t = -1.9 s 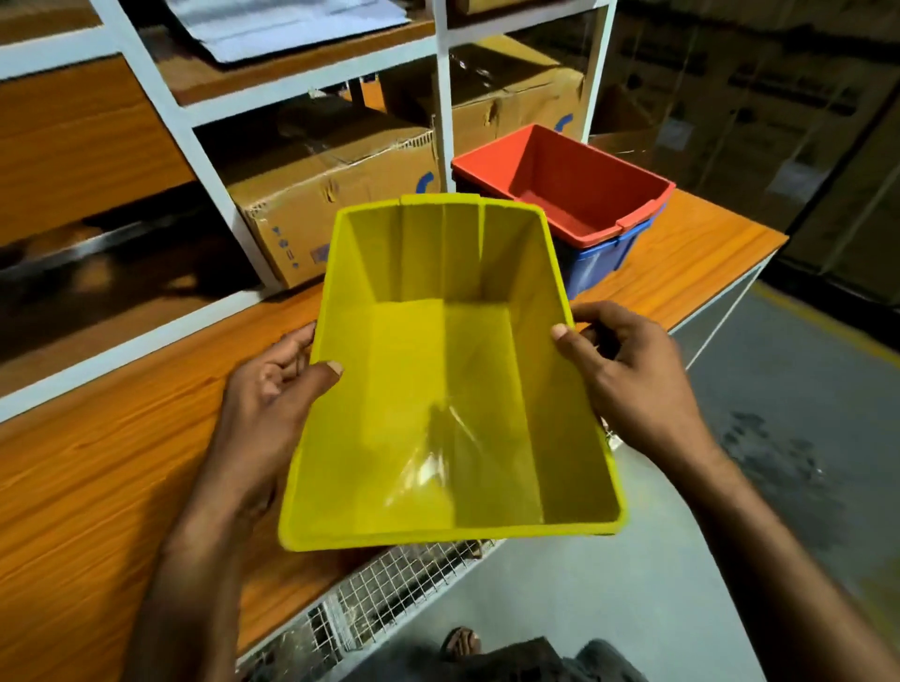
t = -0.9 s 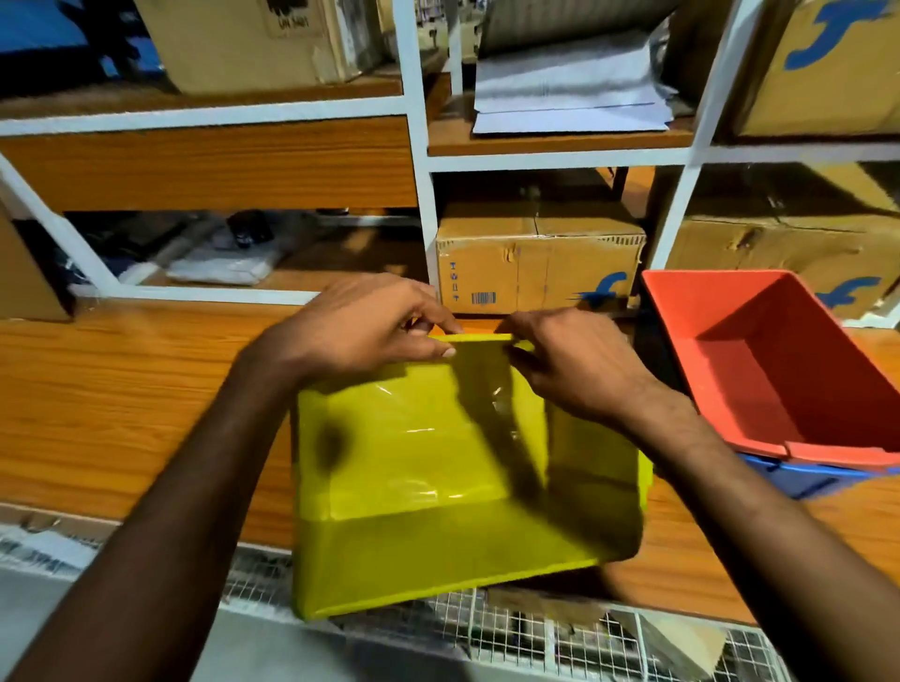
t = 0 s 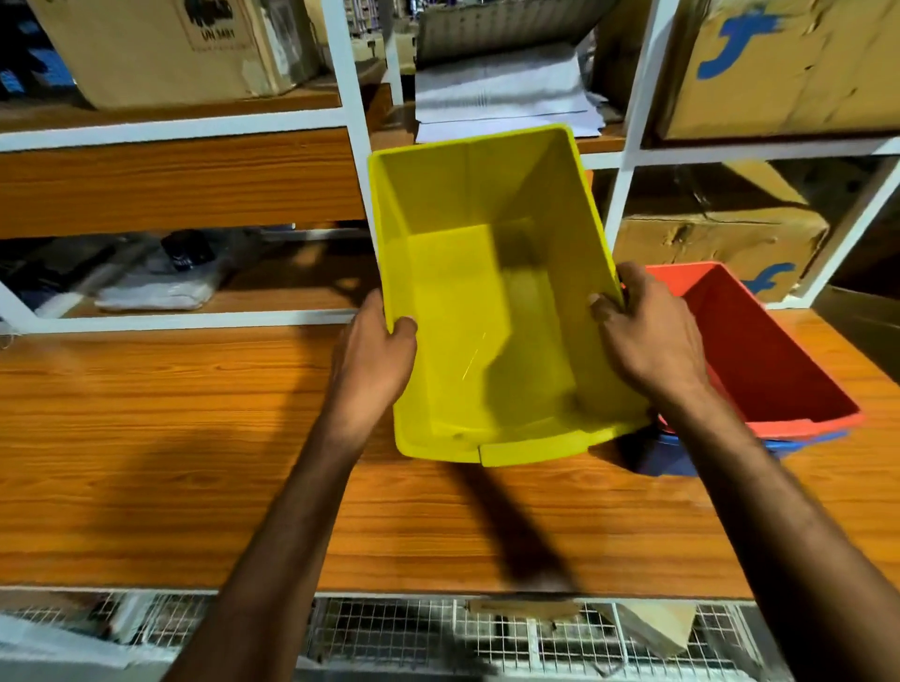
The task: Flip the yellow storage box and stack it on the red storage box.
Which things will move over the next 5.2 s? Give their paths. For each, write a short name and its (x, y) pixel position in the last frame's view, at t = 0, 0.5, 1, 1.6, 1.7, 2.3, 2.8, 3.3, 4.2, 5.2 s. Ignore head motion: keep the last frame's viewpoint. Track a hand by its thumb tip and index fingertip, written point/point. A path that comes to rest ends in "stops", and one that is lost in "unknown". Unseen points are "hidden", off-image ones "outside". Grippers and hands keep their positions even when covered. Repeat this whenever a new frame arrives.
yellow plastic storage box: (499, 298) (745, 282) (778, 293) (741, 326) (739, 329) (725, 337) (719, 341) (719, 342) (725, 337) (740, 338)
left hand: (413, 312)/(413, 291) (642, 216)/(635, 223) (682, 238)/(661, 250) (649, 305)/(640, 301) (650, 311)/(643, 307) (644, 333)/(633, 319) (637, 340)/(617, 326) (635, 345)/(627, 324) (632, 339)/(627, 322) (648, 337)/(641, 309)
right hand: (598, 298)/(605, 286) (854, 261)/(811, 237) (893, 279)/(843, 264) (847, 344)/(807, 304) (843, 347)/(803, 304) (827, 359)/(809, 312) (819, 366)/(808, 316) (816, 361)/(790, 317) (831, 363)/(786, 325) (817, 361)/(780, 329)

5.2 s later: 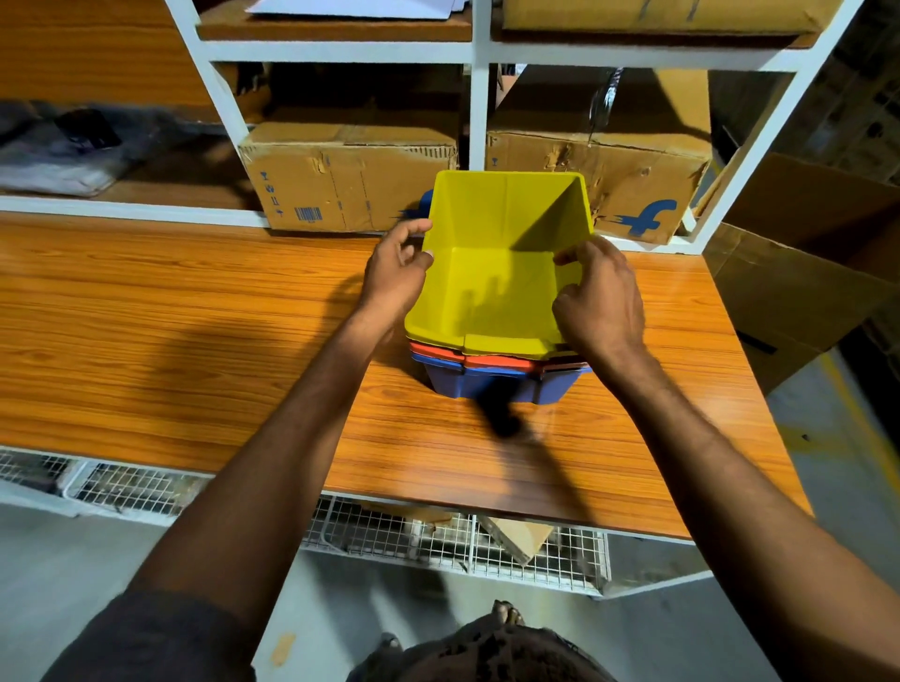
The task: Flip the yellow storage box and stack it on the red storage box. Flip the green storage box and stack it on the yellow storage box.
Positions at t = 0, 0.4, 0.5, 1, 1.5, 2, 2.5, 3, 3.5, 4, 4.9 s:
left hand: (425, 256)/(428, 226) (245, 346)/(230, 307) (153, 399)/(134, 357) outside outside outside outside outside outside outside outside
right hand: (575, 296)/(556, 261) (337, 351)/(331, 321) (240, 392)/(247, 360) outside outside outside outside outside outside outside outside

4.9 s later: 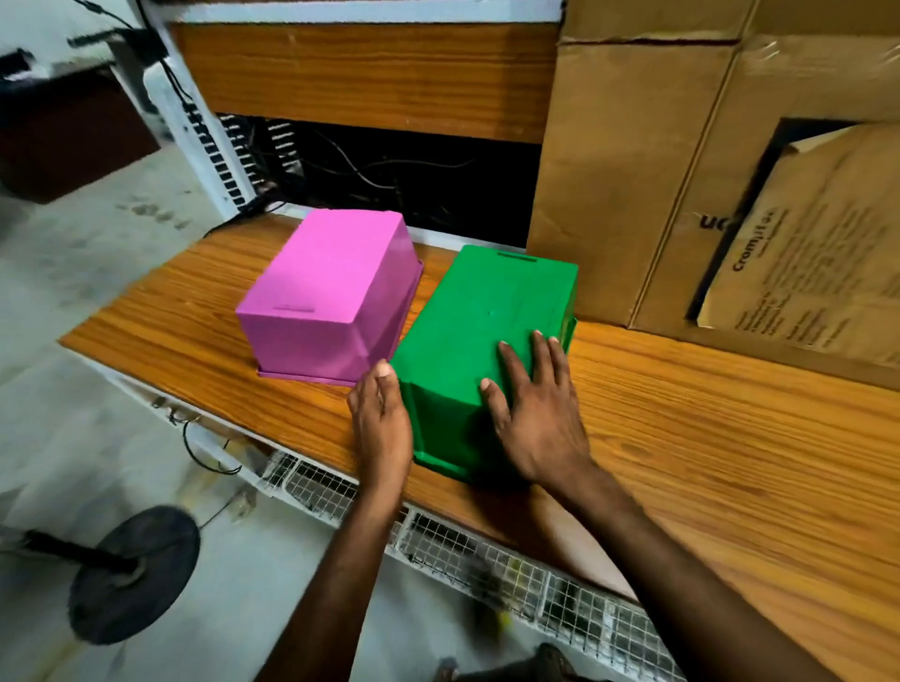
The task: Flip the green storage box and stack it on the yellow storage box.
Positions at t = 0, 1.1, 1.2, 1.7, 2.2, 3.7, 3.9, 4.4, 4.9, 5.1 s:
green plastic storage box: (482, 352) (536, 362) (546, 353) (641, 369) outside outside outside outside hidden hidden
left hand: (385, 370)/(386, 365) (451, 347)/(458, 353) (470, 346)/(476, 342) (598, 370)/(602, 349) outside outside outside outside unknown
right hand: (488, 381)/(507, 350) (634, 374)/(621, 344) (641, 372)/(629, 337) (735, 412)/(771, 350) outside outside outside outside unknown

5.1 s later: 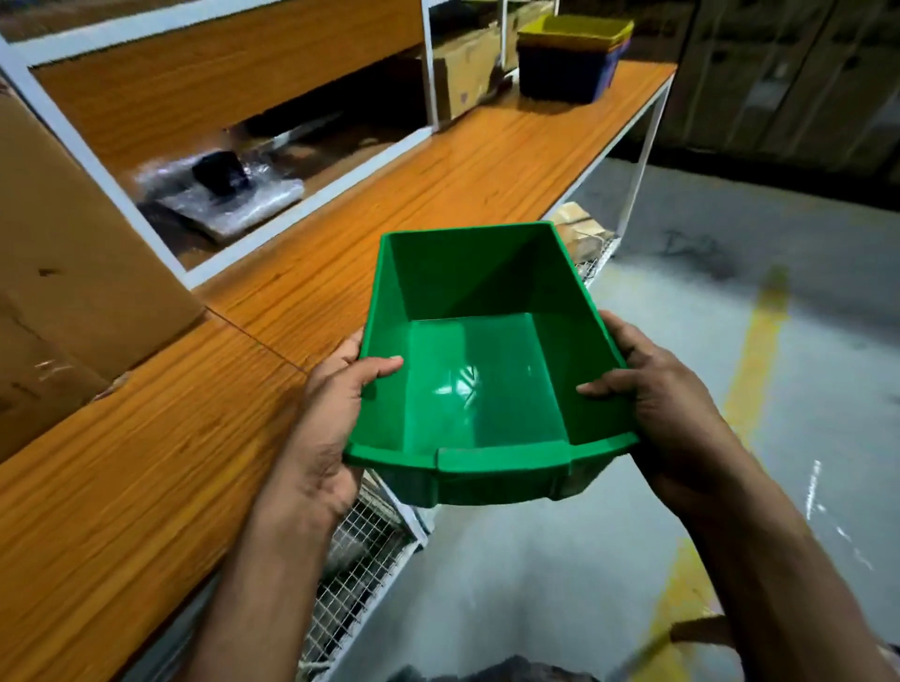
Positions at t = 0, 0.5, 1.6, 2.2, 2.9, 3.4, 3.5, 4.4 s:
green plastic storage box: (485, 366) (586, 190) (678, 23) outside outside outside outside (591, 17)
left hand: (404, 360)/(412, 321) (524, 214)/(502, 175) (633, 15)/outside outside outside outside (590, 1)/outside (579, 32)/(560, 26)
right hand: (595, 398)/(578, 311) (670, 237)/(683, 176) (725, 38)/(720, 4) outside outside outside outside (617, 14)/(599, 4)

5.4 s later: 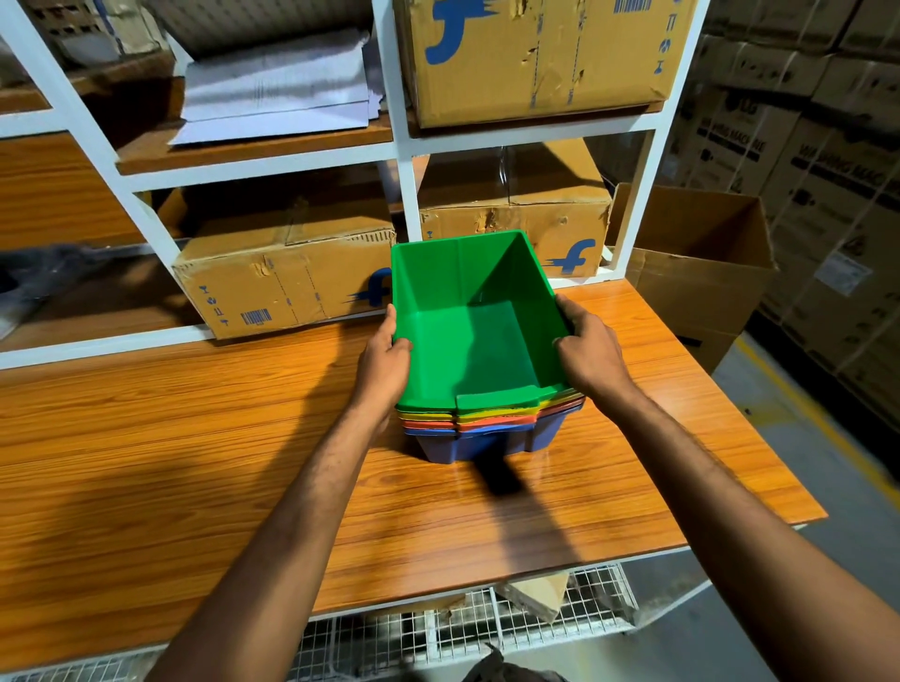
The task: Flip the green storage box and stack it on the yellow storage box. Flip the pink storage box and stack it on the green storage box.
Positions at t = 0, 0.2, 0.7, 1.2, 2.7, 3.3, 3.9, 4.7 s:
left hand: (404, 344)/(390, 307) (403, 344)/(389, 307) (381, 343)/(363, 300) (50, 575)/(20, 520) unknown
right hand: (571, 346)/(558, 293) (570, 344)/(558, 292) (532, 329)/(527, 283) (169, 546)/(150, 501) outside unknown

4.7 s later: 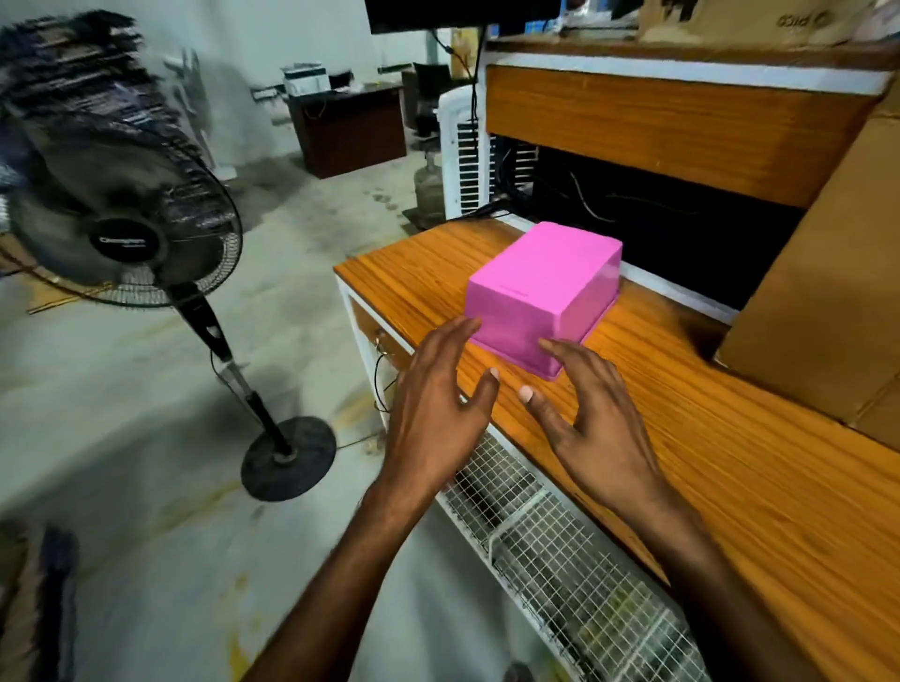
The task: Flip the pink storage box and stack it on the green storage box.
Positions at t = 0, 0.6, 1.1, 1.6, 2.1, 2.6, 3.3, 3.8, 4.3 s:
pink plastic storage box: (544, 294) (545, 291) (556, 312) (667, 296) (654, 349) (637, 332) (644, 311) (661, 278) (652, 315)
left hand: (493, 369)/(476, 316) (492, 265)/(498, 246) (502, 262)/(510, 266) (540, 246)/(541, 235) (550, 248)/(571, 248) (551, 265)/(557, 273) (533, 261)/(551, 272) (547, 151)/(591, 184) (555, 174)/(587, 225)
right hand: (526, 388)/(542, 340) (527, 294)/(552, 275) (552, 290)/(573, 301) (577, 309)/(647, 315) (591, 313)/(655, 318) (606, 300)/(650, 310) (574, 331)/(651, 319) (674, 224)/(662, 261) (614, 306)/(658, 291)

